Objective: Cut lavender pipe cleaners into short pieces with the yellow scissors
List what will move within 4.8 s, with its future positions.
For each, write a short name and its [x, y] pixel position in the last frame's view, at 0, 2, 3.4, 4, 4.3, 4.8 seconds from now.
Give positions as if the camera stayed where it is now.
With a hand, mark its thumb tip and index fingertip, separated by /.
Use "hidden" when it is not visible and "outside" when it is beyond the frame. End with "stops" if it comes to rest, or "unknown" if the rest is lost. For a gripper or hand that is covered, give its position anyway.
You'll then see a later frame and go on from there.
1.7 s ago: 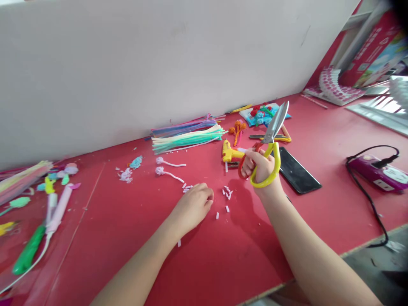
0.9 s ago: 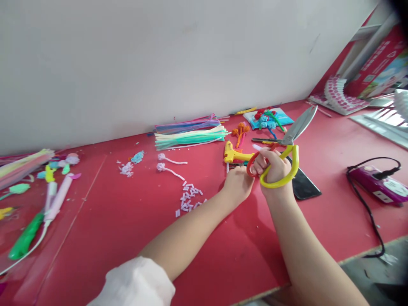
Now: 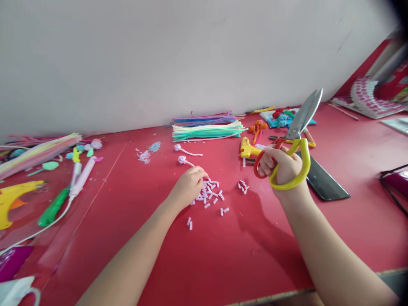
yellow-handled scissors: [291, 143] [225, 167] [222, 184] [215, 200] stops
short lavender pipe cleaner piece: hidden [210, 182] [192, 177] [178, 174] stops
pile of cut lavender pipe cleaner pieces: [207, 192] [208, 225] stops
left hand: [201, 178]/[209, 179] [206, 181]/[213, 187] [190, 182]/[195, 184] [175, 179]/[182, 180] stops
right hand: [268, 150]/[276, 159] [220, 183]/[222, 187] [216, 198]/[228, 200] [210, 215]/[225, 218] stops

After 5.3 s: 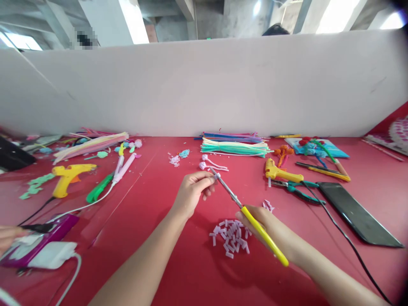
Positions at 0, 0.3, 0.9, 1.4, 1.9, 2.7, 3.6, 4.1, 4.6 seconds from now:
yellow-handled scissors: [244, 209] [239, 206] [239, 196] [247, 193] [243, 196] [254, 185] [263, 180] [245, 182] [250, 188]
short lavender pipe cleaner piece: [217, 176] [214, 173] [209, 171] [238, 199] [237, 203] [245, 198] [251, 192] [238, 197] [242, 201]
left hand: [213, 180]/[217, 184] [210, 178]/[214, 181] [208, 175]/[212, 178] [238, 201]/[238, 212] [239, 207]/[237, 215] [216, 181]/[216, 183] [232, 206]/[230, 212] [234, 200]/[236, 202] [234, 211]/[234, 207]
right hand: [240, 219]/[252, 228] [236, 218]/[248, 226] [234, 205]/[243, 217] [243, 203]/[243, 208] [243, 207]/[247, 211] [250, 198]/[251, 202] [255, 193]/[260, 200] [245, 199]/[246, 203] [249, 200]/[250, 205]

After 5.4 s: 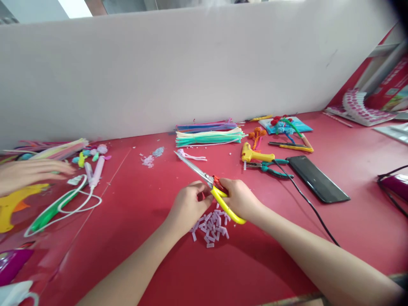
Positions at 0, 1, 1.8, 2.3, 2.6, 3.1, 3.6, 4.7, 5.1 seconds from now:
yellow-handled scissors: [213, 186] [221, 180] [235, 192] [240, 185] [238, 190] [240, 188] [234, 207] [233, 207] [234, 193]
short lavender pipe cleaner piece: hidden [198, 181] [200, 183] [224, 206] [226, 208] [218, 197] [198, 184] [194, 184] [219, 199]
left hand: [211, 196]/[213, 195] [198, 186]/[200, 185] [200, 188]/[201, 186] [221, 209]/[223, 214] [222, 211]/[225, 213] [217, 199]/[219, 203] [196, 188]/[198, 189] [192, 186]/[194, 190] [215, 199]/[217, 204]
right hand: [215, 196]/[222, 197] [221, 191]/[232, 190] [233, 200]/[242, 201] [231, 199]/[233, 208] [235, 205]/[233, 208] [229, 199]/[238, 207] [233, 222]/[231, 215] [229, 221]/[241, 223] [225, 203]/[230, 207]

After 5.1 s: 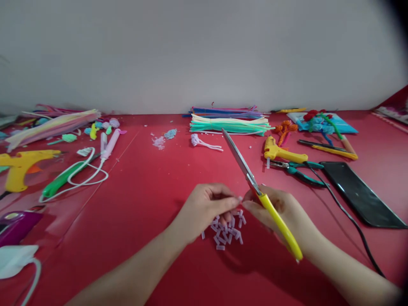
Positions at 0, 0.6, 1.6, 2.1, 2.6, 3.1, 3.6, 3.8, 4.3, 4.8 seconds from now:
yellow-handled scissors: [259, 195] [259, 202] [260, 198] [260, 196] [248, 199] [249, 200] [249, 200] [248, 200] [255, 193] [272, 186]
short lavender pipe cleaner piece: [240, 199] [244, 206] [245, 209] [233, 188] [208, 166] [207, 166] [207, 165] [206, 165] [219, 174] [247, 206]
left hand: [238, 199]/[239, 204] [249, 211]/[244, 209] [247, 212]/[245, 211] [236, 194]/[234, 195] [208, 173]/[211, 173] [209, 175]/[211, 175] [208, 173]/[212, 172] [207, 174]/[210, 171] [218, 178]/[221, 177] [247, 208]/[248, 215]
right hand: [247, 205]/[252, 210] [251, 209]/[254, 209] [253, 211]/[255, 212] [253, 208]/[263, 208] [250, 210]/[260, 203] [248, 210]/[261, 207] [246, 211]/[261, 209] [248, 210]/[262, 210] [250, 202]/[257, 203] [253, 202]/[251, 203]

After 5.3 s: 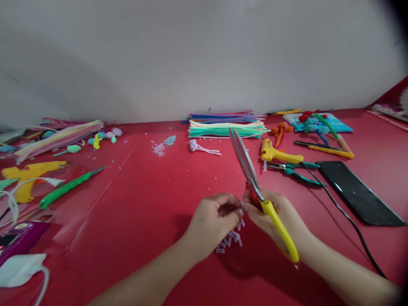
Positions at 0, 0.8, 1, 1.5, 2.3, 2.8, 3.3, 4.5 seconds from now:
yellow-handled scissors: [261, 199] [243, 201] [243, 201] [244, 202] [263, 193] [266, 202] [248, 197] [243, 205]
short lavender pipe cleaner piece: [242, 208] [204, 173] [203, 174] [202, 173] [239, 199] [243, 207] [208, 173] [203, 173]
left hand: [245, 213]/[244, 213] [206, 181]/[208, 181] [206, 181]/[208, 182] [206, 181]/[208, 180] [237, 201]/[241, 204] [245, 212]/[243, 212] [209, 181]/[210, 179] [207, 181]/[209, 180]
right hand: [247, 206]/[248, 210] [243, 211]/[256, 207] [244, 211]/[257, 209] [244, 212]/[258, 210] [245, 204]/[245, 202] [248, 207]/[250, 210] [244, 209]/[256, 206] [240, 214]/[255, 216]

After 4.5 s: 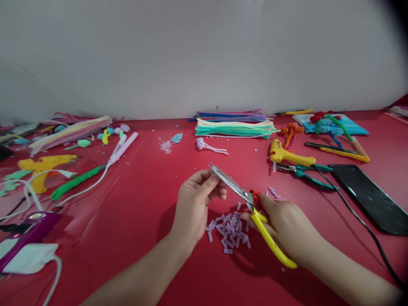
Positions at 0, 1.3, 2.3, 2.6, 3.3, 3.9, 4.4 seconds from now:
yellow-handled scissors: [252, 206] [287, 183] [264, 197] [253, 202] stops
short lavender pipe cleaner piece: [214, 171] [256, 207] [231, 180] [216, 171] stops
left hand: [218, 179]/[220, 178] [255, 209]/[257, 214] [232, 187]/[232, 188] [218, 180]/[221, 180] stops
right hand: [250, 215]/[265, 217] [269, 199]/[268, 206] [259, 211]/[272, 208] [254, 214]/[266, 211] stops

